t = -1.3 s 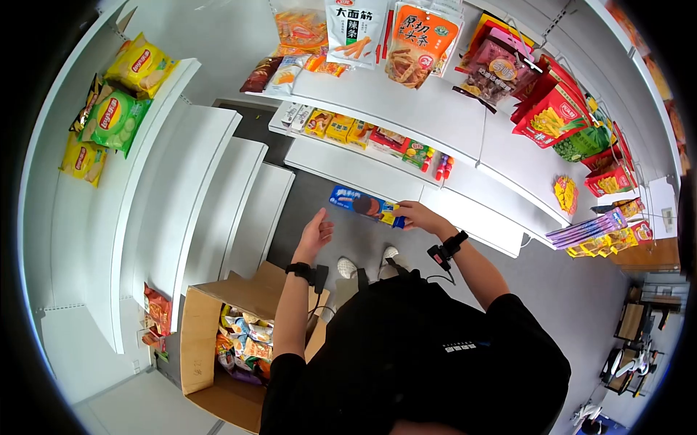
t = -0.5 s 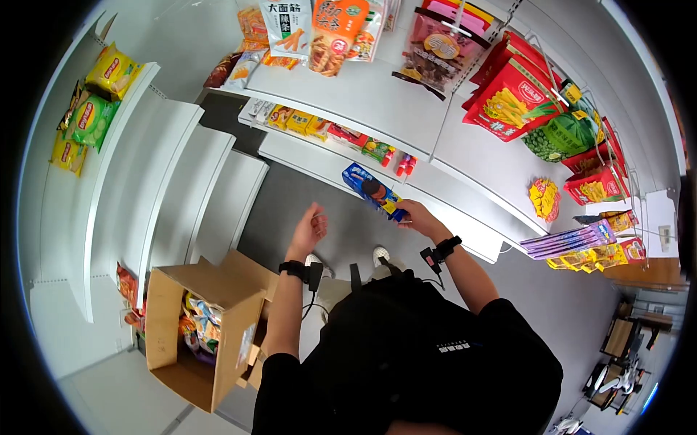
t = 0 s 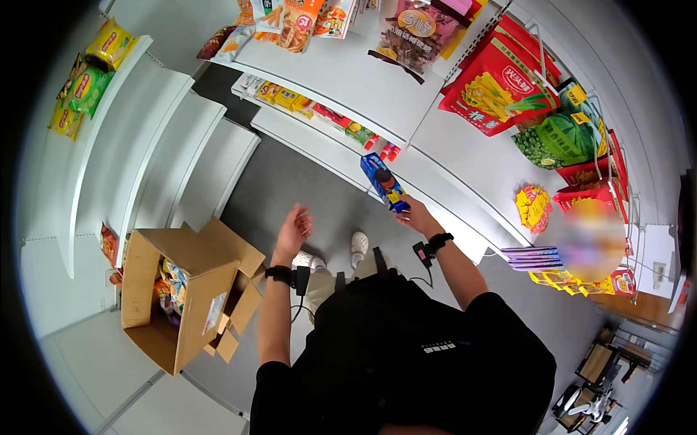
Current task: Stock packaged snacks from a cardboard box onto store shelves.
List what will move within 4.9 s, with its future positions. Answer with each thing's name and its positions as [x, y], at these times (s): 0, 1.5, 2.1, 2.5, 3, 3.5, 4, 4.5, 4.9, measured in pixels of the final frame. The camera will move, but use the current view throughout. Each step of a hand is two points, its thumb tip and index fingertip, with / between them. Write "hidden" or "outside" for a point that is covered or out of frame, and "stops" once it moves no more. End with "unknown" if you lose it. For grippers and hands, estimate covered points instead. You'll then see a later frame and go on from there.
blue Oreo cookie box: [384, 183] [390, 156] [392, 155] [392, 155] [392, 155] hidden hidden hidden hidden
left hand: [296, 207]/[307, 209] [285, 238]/[296, 236] [247, 235]/[261, 232] [193, 270]/[206, 263] [171, 302]/[177, 295] [171, 317]/[176, 310] [164, 312]/[172, 307] [166, 314]/[175, 309] [163, 312]/[181, 311]
right hand: [402, 197]/[397, 200] [390, 160]/[388, 162] [395, 179]/[393, 187] [390, 182]/[382, 187] [313, 179]/[309, 185] [197, 196]/[198, 203] [148, 213]/[153, 220] [139, 237]/[153, 233] [137, 245]/[145, 243]

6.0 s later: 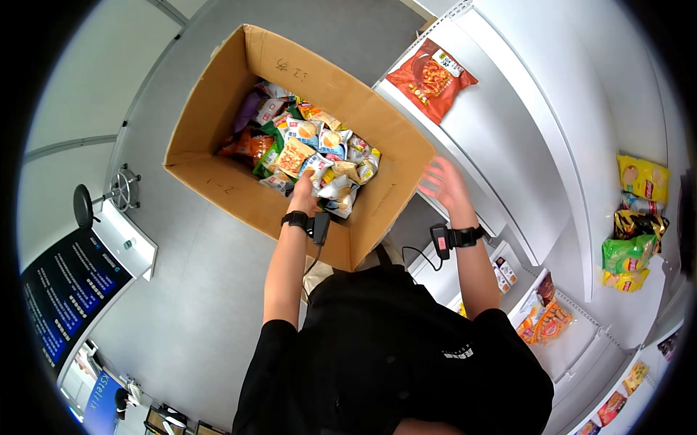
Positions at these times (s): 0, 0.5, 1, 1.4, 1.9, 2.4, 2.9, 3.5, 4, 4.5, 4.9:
white and yellow Hello Kitty chip bag: [368, 165] [368, 165] [366, 162] [365, 162] [368, 167] [353, 180] [355, 217] [399, 239] [477, 247] [545, 281] [568, 290]
left hand: [313, 169]/[310, 180] [376, 168]/[371, 175] [377, 168]/[377, 174] [375, 168]/[375, 172] [365, 171]/[368, 173] [338, 177]/[345, 182] [359, 267]/[365, 262] [385, 318]/[390, 313] [454, 302]/[452, 279] [532, 309]/[538, 287] [565, 320]/[565, 304]
right hand: [435, 158]/[440, 156] [420, 144]/[421, 142] [415, 138]/[414, 145] [415, 140]/[417, 145] [416, 139]/[416, 145] [414, 150]/[427, 142] [399, 218]/[380, 212] [445, 255]/[432, 228] [521, 289]/[516, 260] [557, 316]/[554, 297] [561, 319]/[563, 303]

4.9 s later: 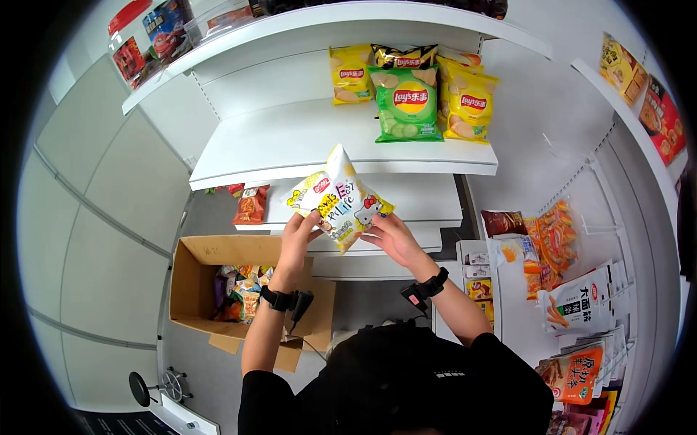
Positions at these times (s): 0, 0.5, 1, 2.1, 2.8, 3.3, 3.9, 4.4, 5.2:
white and yellow Hello Kitty chip bag: [339, 200] [341, 163] [327, 99] [346, 87] stops
left hand: [314, 213]/[320, 209] [334, 184]/[330, 172] [326, 111]/[323, 104] [342, 97]/[336, 96] [316, 125]/[302, 125] [283, 225]/[278, 222] [256, 296]/[258, 295] [234, 319]/[239, 319] [234, 300]/[239, 301]
right hand: [376, 217]/[368, 209] [384, 204]/[375, 196] [391, 187]/[384, 183] [395, 180]/[387, 177] [404, 190]/[395, 187] [410, 205]/[396, 207] [348, 225]/[339, 231] [283, 247]/[280, 252] [274, 250]/[287, 246]

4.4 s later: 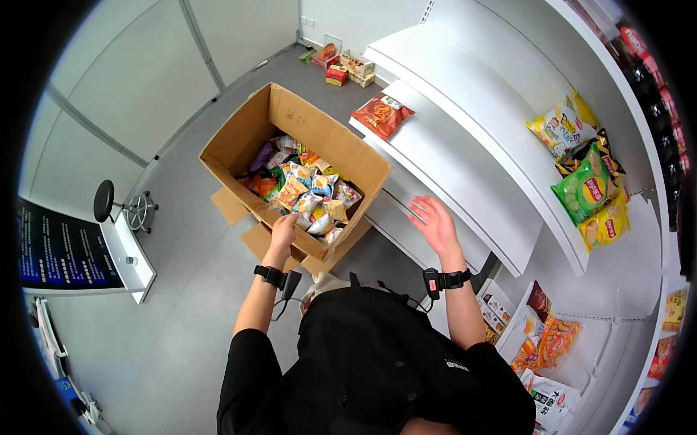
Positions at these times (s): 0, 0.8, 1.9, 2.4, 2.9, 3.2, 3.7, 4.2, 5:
yellow Lay's chip bag: hidden hidden hidden hidden [317, 176] [305, 179] [296, 170] [324, 165] [370, 186]
left hand: [296, 214]/[298, 215] [303, 191]/[305, 194] [328, 174]/[329, 179] [326, 171]/[324, 175] [312, 172]/[312, 177] [295, 170]/[297, 175] [273, 168]/[276, 170] [291, 157]/[298, 160] [352, 190]/[358, 173]
right hand: [434, 198]/[422, 198] [387, 178]/[394, 181] [379, 174]/[381, 180] [380, 174]/[381, 179] [379, 175]/[383, 181] [379, 176]/[386, 183] [379, 179]/[381, 185] [352, 193]/[369, 163] [371, 204]/[372, 190]

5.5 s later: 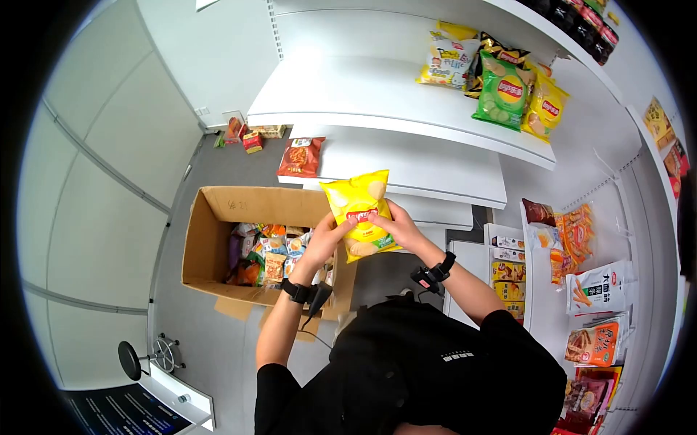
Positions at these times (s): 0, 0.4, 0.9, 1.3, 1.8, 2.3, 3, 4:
yellow Lay's chip bag: [362, 215] [419, 199] [465, 166] [460, 96] [452, 69] stops
left hand: [354, 219]/[355, 212] [419, 205]/[412, 196] [471, 178]/[464, 163] [468, 104]/[460, 93] [457, 73]/[450, 67] [457, 73]/[451, 66] [458, 75]/[436, 68] [379, 224]/[377, 222]
right hand: [372, 216]/[367, 205] [435, 199]/[425, 196] [489, 180]/[484, 164] [500, 183]/[498, 170] [503, 181]/[499, 170] [499, 180]/[495, 171] [497, 180]/[493, 171] [470, 197]/[461, 191]

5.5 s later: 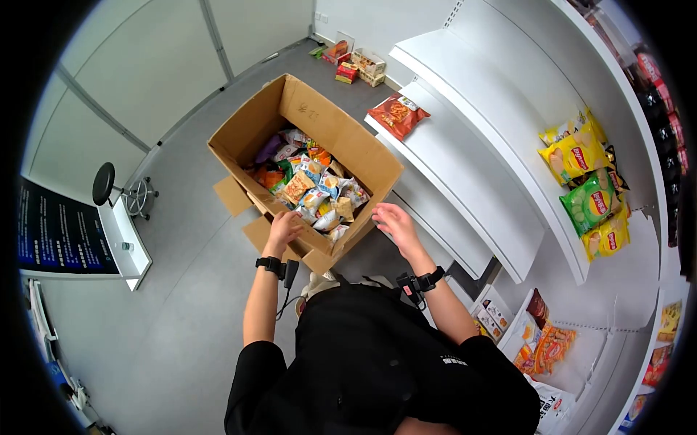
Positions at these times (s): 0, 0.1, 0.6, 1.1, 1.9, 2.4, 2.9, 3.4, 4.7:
small blue and white snack packet: [313, 200] [313, 200] [313, 200] [313, 200] [313, 200] [314, 201] [318, 192] [330, 177] [425, 266]
left hand: [294, 211]/[293, 212] [292, 210]/[292, 211] [291, 206]/[288, 207] [307, 192]/[305, 201] [313, 187]/[314, 199] [304, 198]/[310, 200] [309, 189]/[317, 191] [329, 169]/[332, 175] [427, 254]/[429, 257]
right hand: [382, 210]/[378, 206] [379, 210]/[375, 206] [371, 199]/[368, 200] [383, 163]/[383, 165] [384, 143]/[378, 161] [384, 143]/[377, 161] [384, 141]/[376, 160] [377, 149]/[371, 160] [448, 281]/[439, 278]

